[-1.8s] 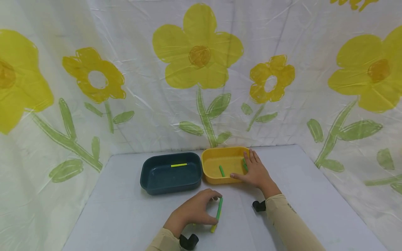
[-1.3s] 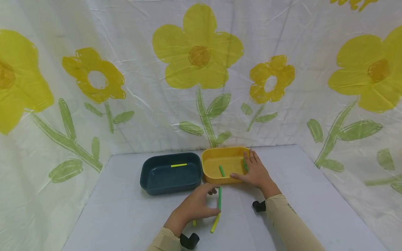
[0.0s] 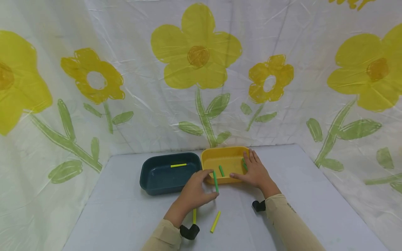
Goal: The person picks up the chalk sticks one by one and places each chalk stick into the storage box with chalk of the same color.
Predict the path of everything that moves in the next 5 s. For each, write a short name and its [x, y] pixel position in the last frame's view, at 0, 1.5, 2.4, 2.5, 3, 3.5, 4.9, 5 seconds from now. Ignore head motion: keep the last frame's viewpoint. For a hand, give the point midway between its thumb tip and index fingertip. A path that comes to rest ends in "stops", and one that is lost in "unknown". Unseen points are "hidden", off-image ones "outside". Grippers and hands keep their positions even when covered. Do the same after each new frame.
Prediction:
green chalk stick: [215, 182] [211, 169] [212, 173] stops
left hand: [214, 182] [210, 169] [212, 174] [210, 174] [194, 174] [178, 174] [154, 174] [155, 174]

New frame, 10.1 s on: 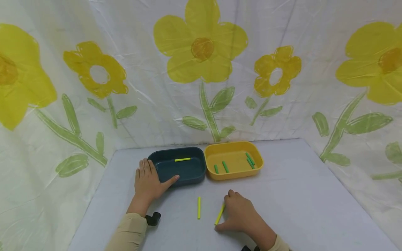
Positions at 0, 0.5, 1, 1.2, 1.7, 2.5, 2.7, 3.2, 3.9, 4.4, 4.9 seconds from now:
yellow chalk stick: [220, 214] [221, 212] [221, 212] [221, 212] [221, 213] [208, 201] [202, 192] [197, 176] [198, 166] [195, 168] [195, 168]
right hand: [218, 219] [219, 216] [219, 213] [218, 214] [217, 215] [205, 202] [198, 192] [195, 178] [195, 168] stops

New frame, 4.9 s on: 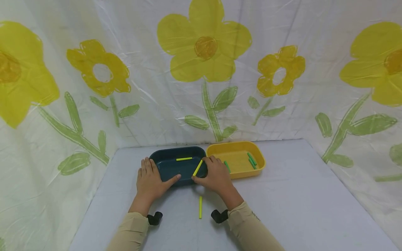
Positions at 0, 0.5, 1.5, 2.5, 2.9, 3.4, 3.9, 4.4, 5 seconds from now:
yellow chalk stick: [197, 168] [179, 164] stops
yellow chalk stick: [200, 207] [200, 207] [200, 207] [200, 207] [200, 207] [200, 207] [201, 209] [198, 200] [200, 184]
right hand: [195, 169] [195, 169] [195, 172] [194, 196] [196, 207] [196, 209] [196, 211] [193, 202] [196, 185]

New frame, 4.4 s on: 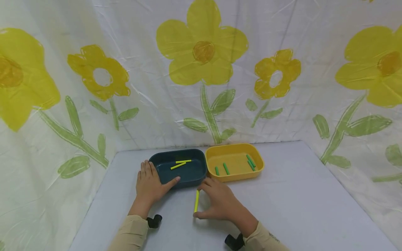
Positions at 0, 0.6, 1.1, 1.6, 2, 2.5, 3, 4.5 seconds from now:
yellow chalk stick: [197, 201] [199, 185] [202, 175] [201, 172] [200, 171] [184, 170] stops
right hand: [192, 204] [195, 187] [198, 177] [197, 174] [197, 174] [196, 173] [197, 172] [208, 176]

